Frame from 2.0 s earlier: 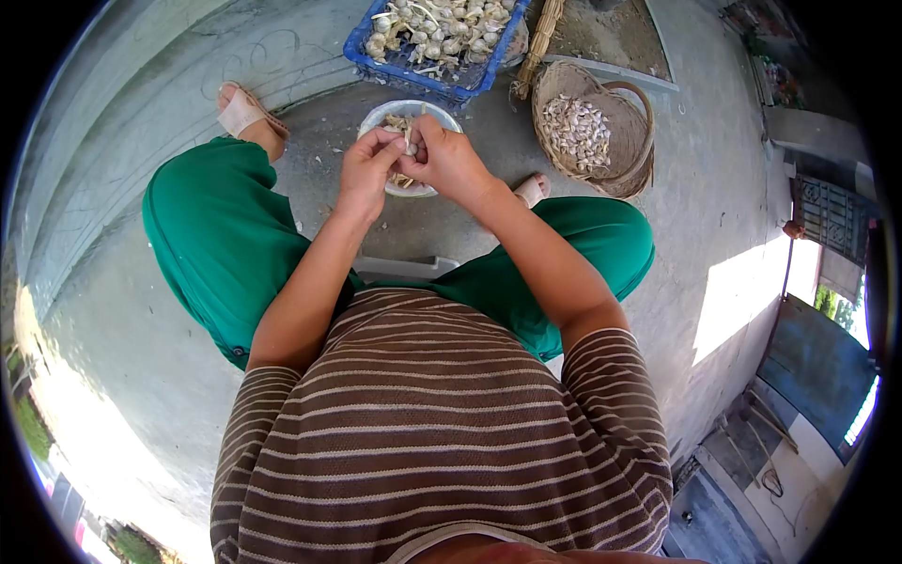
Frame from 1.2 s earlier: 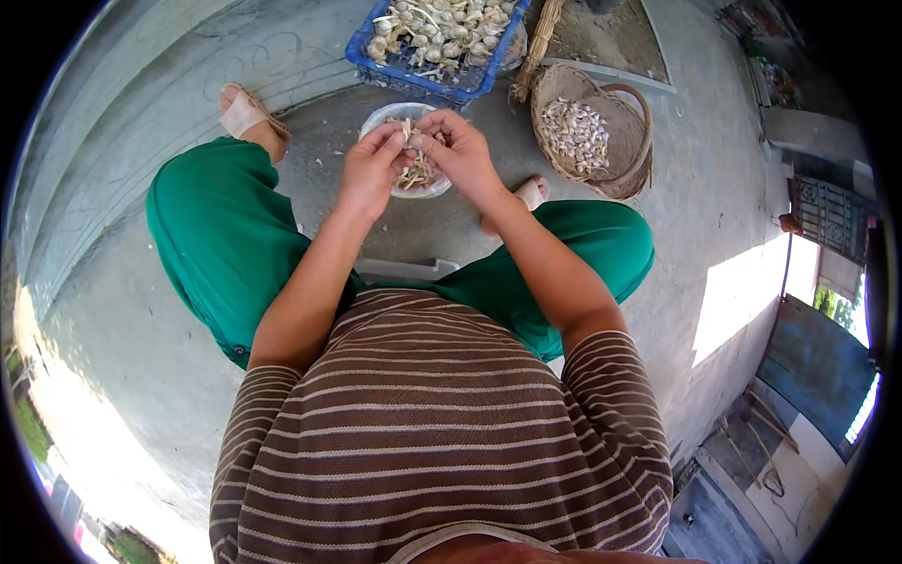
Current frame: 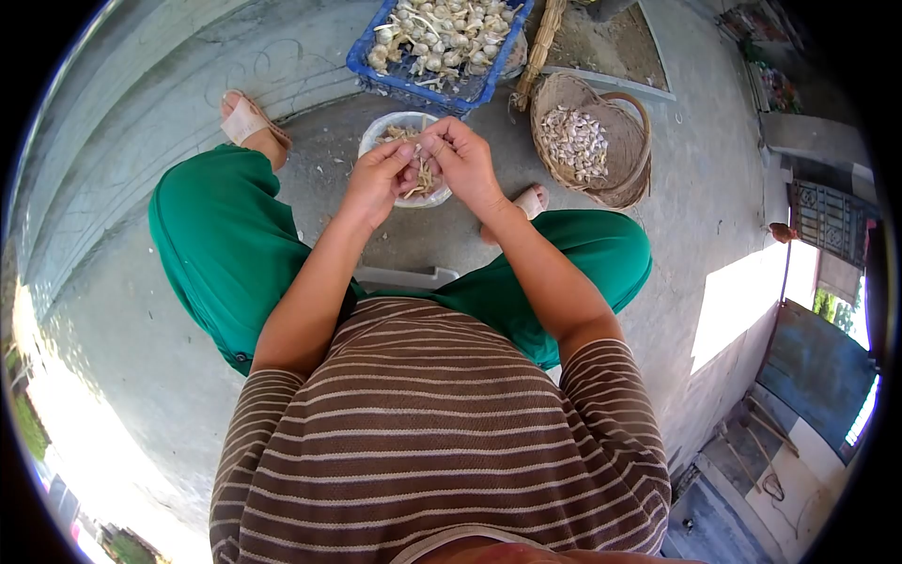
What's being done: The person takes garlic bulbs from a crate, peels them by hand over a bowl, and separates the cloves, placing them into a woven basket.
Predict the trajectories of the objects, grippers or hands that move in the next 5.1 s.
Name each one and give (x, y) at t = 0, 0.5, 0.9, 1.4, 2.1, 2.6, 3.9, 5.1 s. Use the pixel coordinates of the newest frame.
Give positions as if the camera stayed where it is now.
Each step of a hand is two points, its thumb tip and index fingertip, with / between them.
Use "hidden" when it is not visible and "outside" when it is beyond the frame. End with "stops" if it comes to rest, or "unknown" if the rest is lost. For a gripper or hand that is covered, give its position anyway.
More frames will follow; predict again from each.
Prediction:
straw hand broom: (554, 14) (554, 14) (554, 14) (554, 14) (554, 14) (554, 14) (817, 453) (686, 220)
garlic bulb with stem: (417, 145) (414, 148) (403, 150) (409, 149) (422, 148) (431, 143) (468, 129) (433, 161)
left hand: (411, 149)/(422, 145) (405, 146)/(416, 137) (394, 142)/(411, 138) (405, 146)/(403, 157) (414, 139)/(420, 139) (427, 138)/(433, 138) (468, 120)/(470, 122) (433, 156)/(432, 156)
right hand: (424, 141)/(424, 144) (411, 146)/(419, 151) (426, 136)/(422, 147) (413, 146)/(414, 146) (432, 138)/(425, 131) (508, 108)/(512, 112) (819, 437)/(819, 431) (642, 270)/(639, 276)

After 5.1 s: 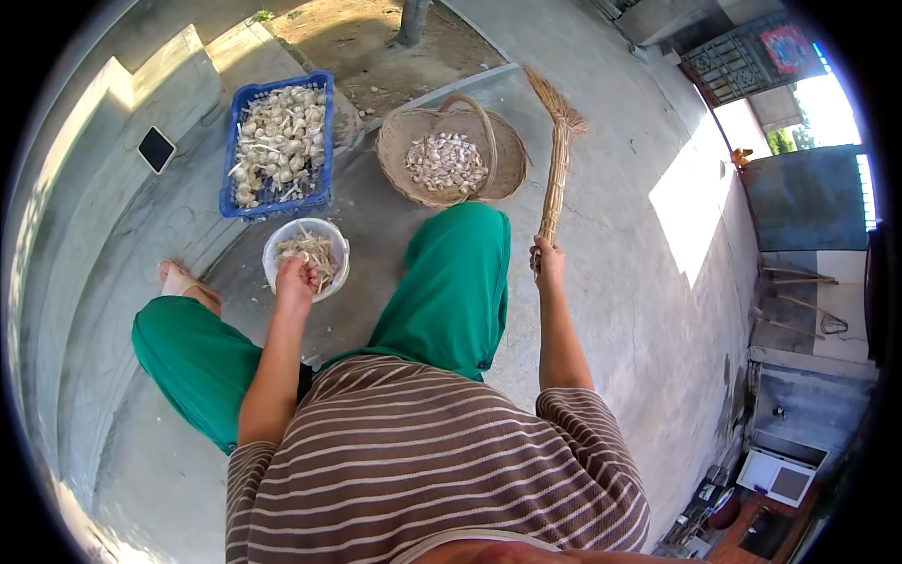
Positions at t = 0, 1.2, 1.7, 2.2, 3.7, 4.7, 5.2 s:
straw hand broom: (558, 166) (349, 82) (352, 89) stops
garlic bulb with stem: (303, 258) (285, 242) (279, 248) (266, 250) hidden hidden hidden
garlic bulb with stem: hidden hidden hidden hidden (279, 171) (270, 246) (284, 257)
left hand: (300, 255)/(301, 255) (284, 242)/(286, 240) (277, 246)/(283, 246) (261, 251)/(267, 246) (286, 255)/(288, 248) (270, 253)/(268, 244) (292, 261)/(286, 250)
right hand: (537, 237)/(539, 243) (342, 146)/(346, 151) (275, 248)/(284, 246) (271, 245)/(274, 247) (283, 173)/(278, 166) (272, 243)/(270, 245) (288, 247)/(288, 251)

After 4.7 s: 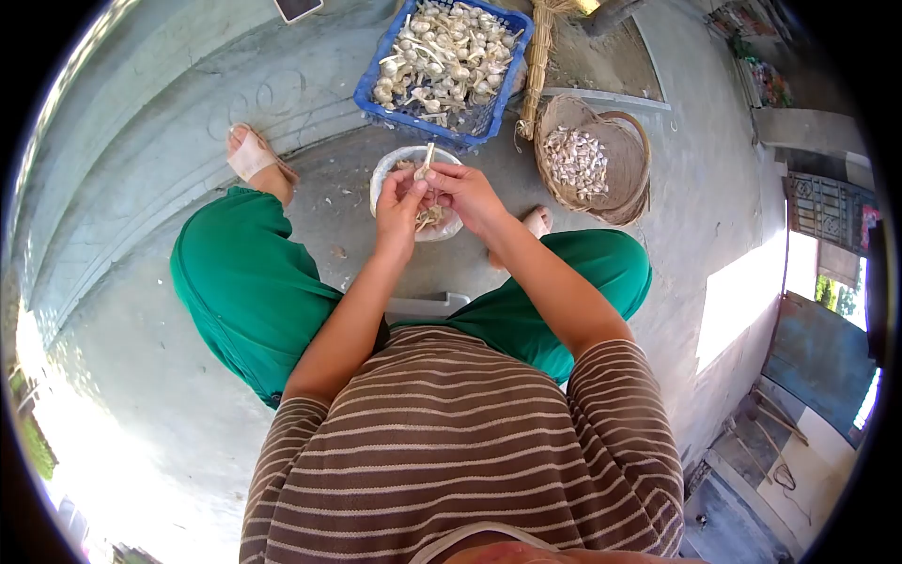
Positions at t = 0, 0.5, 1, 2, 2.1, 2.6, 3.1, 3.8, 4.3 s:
garlic bulb with stem: (423, 173) (438, 195) (442, 198) (449, 205) (451, 208) (437, 202) (438, 192) (442, 189) (432, 179)
left hand: (421, 181)/(419, 169) (446, 204)/(442, 188) (448, 208)/(448, 192) (452, 211)/(452, 200) (457, 216)/(454, 204) (436, 207)/(439, 197) (429, 194)/(433, 184) (434, 192)/(437, 180) (423, 182)/(431, 168)
right hand: (430, 173)/(420, 171) (450, 188)/(445, 190) (453, 195)/(454, 200) (457, 193)/(459, 197) (460, 195)/(457, 205) (452, 187)/(452, 197) (447, 185)/(447, 188) (452, 186)/(447, 188) (458, 189)/(458, 187)

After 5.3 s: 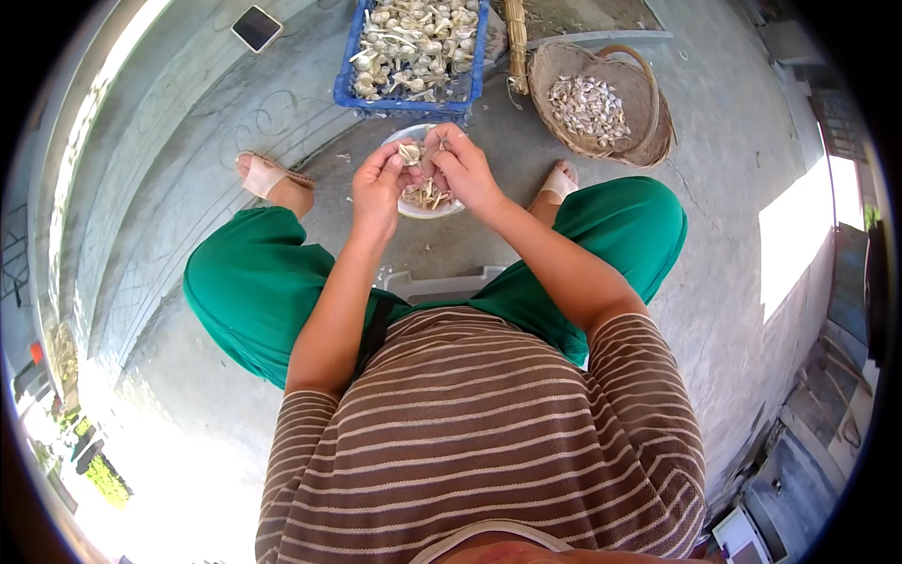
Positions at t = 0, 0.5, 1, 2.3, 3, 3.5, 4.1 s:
right hand: (430, 157)/(431, 151) (417, 165)/(428, 151) (421, 160)/(428, 155) (420, 162)/(428, 155) (423, 154)/(423, 153) (417, 160)/(422, 149) (443, 135)/(436, 148)

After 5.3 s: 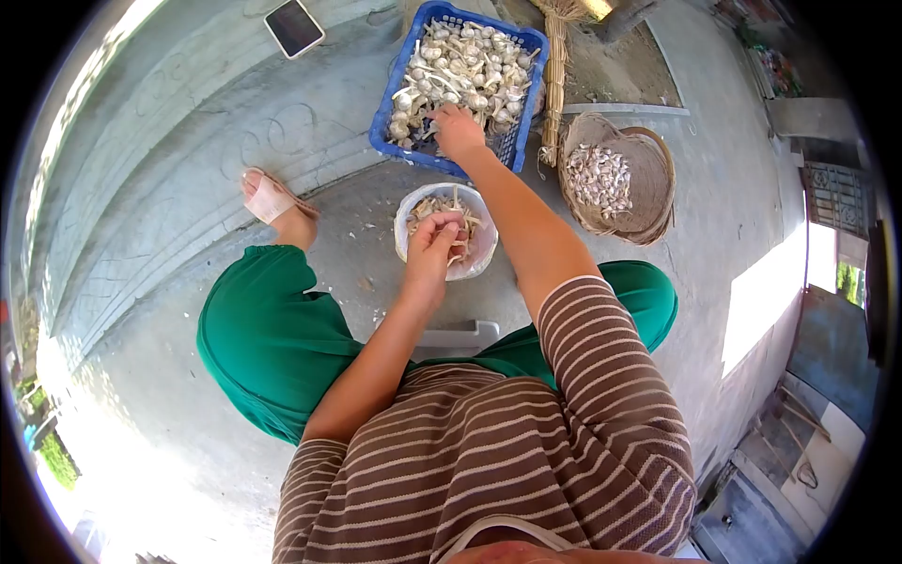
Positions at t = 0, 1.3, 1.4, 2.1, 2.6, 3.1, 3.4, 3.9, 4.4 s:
garlic bulb with stem: (438, 118) (464, 254) (467, 259) (468, 249) stops
left hand: (452, 225)/(460, 219) (453, 232)/(470, 245) (459, 235)/(470, 251) (455, 241)/(469, 242) (459, 236)/(474, 243) (457, 235)/(475, 237) (478, 246)/(479, 240) (455, 234)/(465, 239) (469, 240)/(474, 242)
right hand: (441, 130)/(430, 119) (470, 253)/(475, 250) (474, 260)/(479, 257) (475, 234)/(468, 237) (477, 242)/(471, 242) (482, 238)/(472, 232) (486, 236)/(482, 238) (477, 243)/(473, 243) (479, 239)/(473, 239)

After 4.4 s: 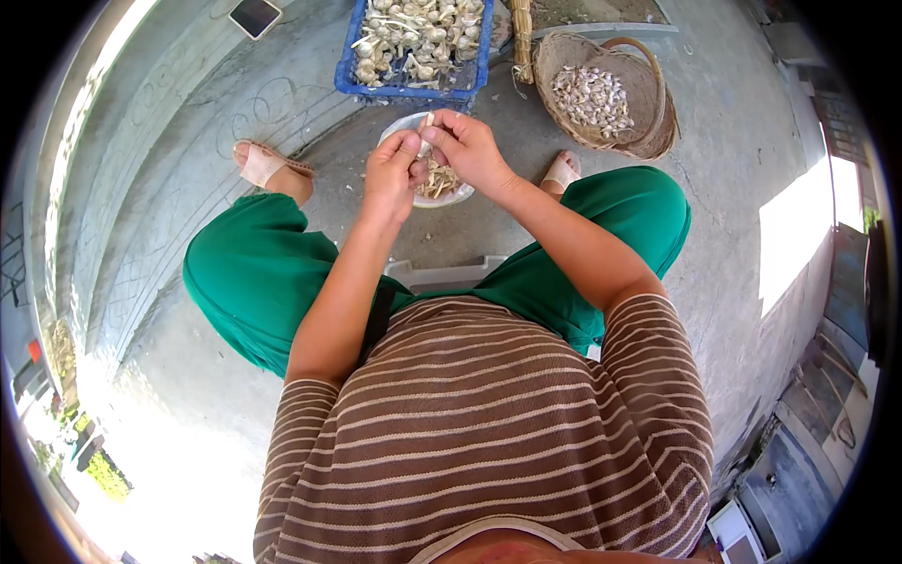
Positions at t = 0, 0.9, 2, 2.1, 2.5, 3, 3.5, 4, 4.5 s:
left hand: (417, 136)/(424, 138) (399, 137)/(407, 132) (409, 139)/(421, 135) (411, 134)/(421, 132) (411, 132)/(418, 136) (423, 138)/(428, 136) (409, 143)/(416, 145) (404, 134)/(412, 142) (418, 140)/(426, 142)
right hand: (426, 132)/(422, 135) (425, 135)/(430, 135) (420, 154)/(429, 151) (422, 152)/(433, 148) (428, 141)/(430, 134) (433, 142)/(434, 136) (421, 147)/(425, 141) (422, 134)/(426, 134) (425, 134)/(427, 136)

